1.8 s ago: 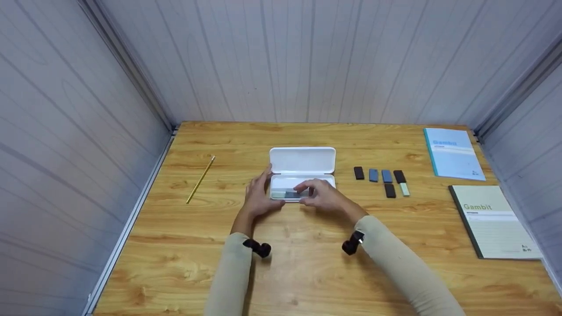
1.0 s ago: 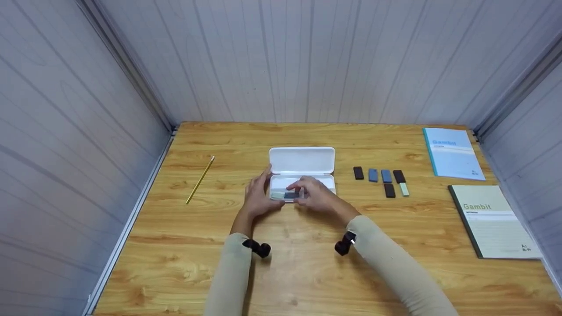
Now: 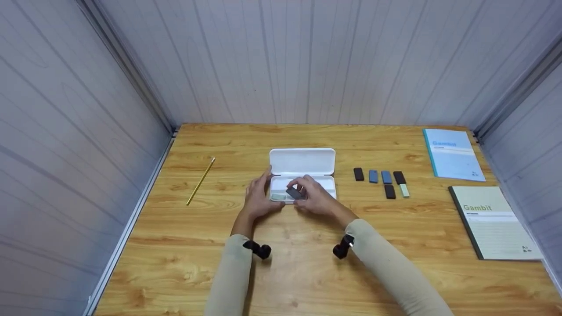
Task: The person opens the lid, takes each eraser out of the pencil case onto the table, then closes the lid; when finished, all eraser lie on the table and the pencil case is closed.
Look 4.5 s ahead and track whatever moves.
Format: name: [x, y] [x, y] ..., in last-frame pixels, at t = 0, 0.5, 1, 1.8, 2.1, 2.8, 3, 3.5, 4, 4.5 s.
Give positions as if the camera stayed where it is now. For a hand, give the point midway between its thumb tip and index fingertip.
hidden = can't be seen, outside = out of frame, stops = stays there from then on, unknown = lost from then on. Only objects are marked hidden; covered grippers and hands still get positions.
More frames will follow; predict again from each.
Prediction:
blue-gray eraser: [294, 193] [295, 191] [303, 192] [332, 187] [345, 185] [370, 184] [375, 185] stops
right hand: [288, 194] [291, 190] [300, 192] [328, 186] [340, 183] [367, 182] [371, 184] [373, 188] stops

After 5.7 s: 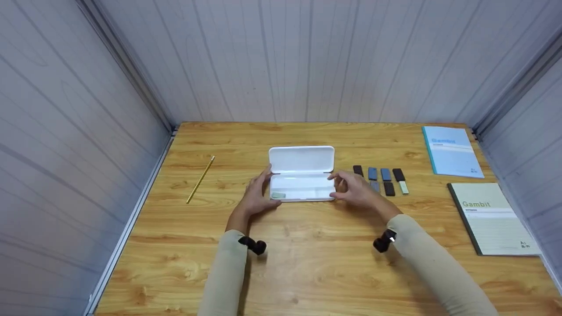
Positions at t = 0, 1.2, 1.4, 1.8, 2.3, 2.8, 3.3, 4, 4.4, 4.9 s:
pale green eraser: [278, 195] [278, 195] [278, 195] [278, 195] [278, 195] [278, 195] [281, 195] [285, 191] [284, 191] [296, 190]
right hand: [326, 185] [282, 190] [281, 191] [277, 194] [275, 195] [273, 195] [276, 198] [282, 191] [281, 190] [293, 190]

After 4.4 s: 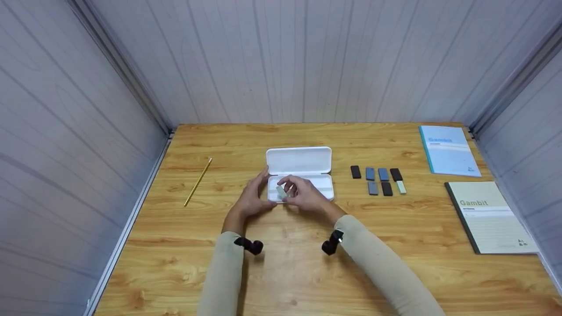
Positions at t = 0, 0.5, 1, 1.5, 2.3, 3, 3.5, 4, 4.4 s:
pale green eraser: [282, 192] [294, 191] [310, 189] [329, 184] [357, 182] [359, 185] stops
right hand: [278, 191] [290, 191] [306, 188] [325, 182] [354, 180] [356, 184] [356, 183] [354, 178] [346, 169]

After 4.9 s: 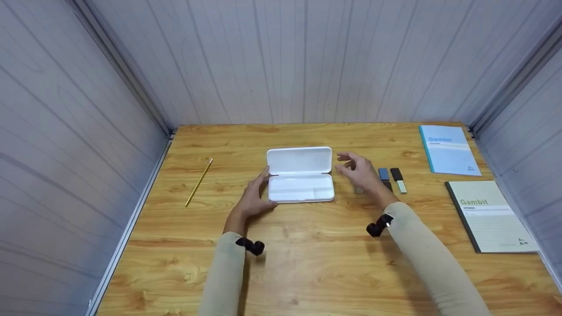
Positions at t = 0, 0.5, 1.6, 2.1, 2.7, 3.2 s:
right hand: [333, 158] [328, 155] [329, 162] [322, 174] [318, 183] [318, 185]

